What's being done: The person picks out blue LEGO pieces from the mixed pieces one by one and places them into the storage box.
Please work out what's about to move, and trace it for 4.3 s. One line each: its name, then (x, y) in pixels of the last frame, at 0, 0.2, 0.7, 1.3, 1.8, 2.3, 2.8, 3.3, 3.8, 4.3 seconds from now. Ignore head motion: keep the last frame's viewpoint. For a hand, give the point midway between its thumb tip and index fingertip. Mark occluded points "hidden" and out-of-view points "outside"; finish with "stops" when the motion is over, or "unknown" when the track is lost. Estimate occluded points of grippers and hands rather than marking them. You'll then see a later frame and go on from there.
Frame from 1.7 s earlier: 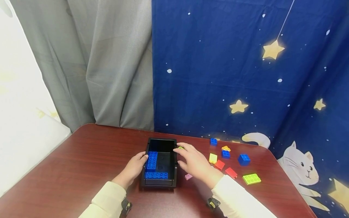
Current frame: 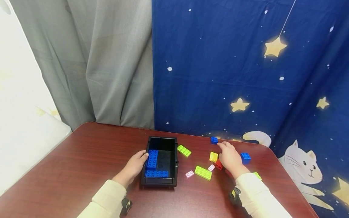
small blue square LEGO brick: (226, 153) (226, 153) (226, 153) (224, 153) (223, 153) (224, 152) (224, 152) (223, 148) (211, 142) (195, 144)
right hand: (216, 150) (219, 152) (221, 154) (222, 155) (222, 154) (221, 153) (220, 153) (218, 149) (206, 143) (189, 144)

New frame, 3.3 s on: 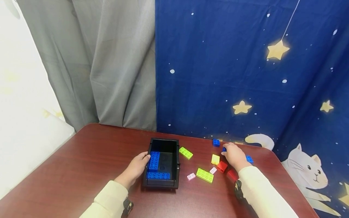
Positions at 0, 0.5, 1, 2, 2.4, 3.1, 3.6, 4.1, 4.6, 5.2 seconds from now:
small blue square LEGO brick: (225, 150) (212, 144) (196, 146) (166, 160) (162, 164) (160, 165) hidden hidden hidden hidden
right hand: (220, 151) (208, 145) (191, 146) (161, 160) (157, 163) (155, 168) (155, 169) stops

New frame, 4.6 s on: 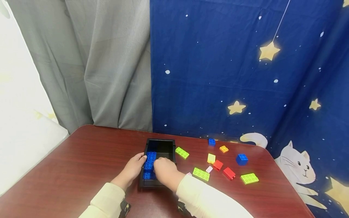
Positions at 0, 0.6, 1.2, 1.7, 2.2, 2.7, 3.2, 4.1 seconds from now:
right hand: (151, 170) (151, 171) (151, 171) (153, 169) (152, 166) (159, 161) (169, 156) (187, 148)

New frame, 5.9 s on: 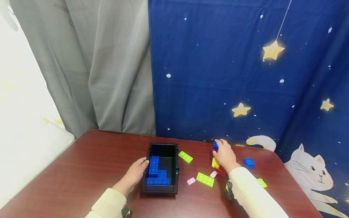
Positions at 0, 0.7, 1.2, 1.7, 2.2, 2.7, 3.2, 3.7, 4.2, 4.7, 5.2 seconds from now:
small blue square LEGO brick: (215, 145) (216, 145) (216, 145) (215, 145) (215, 146) (215, 146) (214, 148) (214, 148) (211, 148) (206, 145) (199, 143)
right hand: (212, 146) (213, 148) (213, 148) (213, 148) (213, 149) (212, 151) (213, 151) (212, 151) (208, 150) (202, 146) (195, 144)

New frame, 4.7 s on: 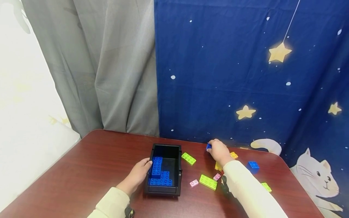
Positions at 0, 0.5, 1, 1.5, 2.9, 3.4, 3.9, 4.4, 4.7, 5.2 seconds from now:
small blue square LEGO brick: (209, 147) (203, 145) (197, 145) (189, 147) (171, 157) (167, 159) (165, 162) (163, 164) stops
right hand: (206, 148) (198, 146) (192, 145) (185, 147) (166, 158) (163, 161) (160, 163) (160, 165) stops

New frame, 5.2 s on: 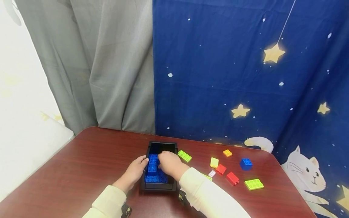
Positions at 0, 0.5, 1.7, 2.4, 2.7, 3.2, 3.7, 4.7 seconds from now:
right hand: (155, 165) (155, 164) (156, 165) (157, 165) (157, 165) (157, 160) (161, 161) (189, 164)

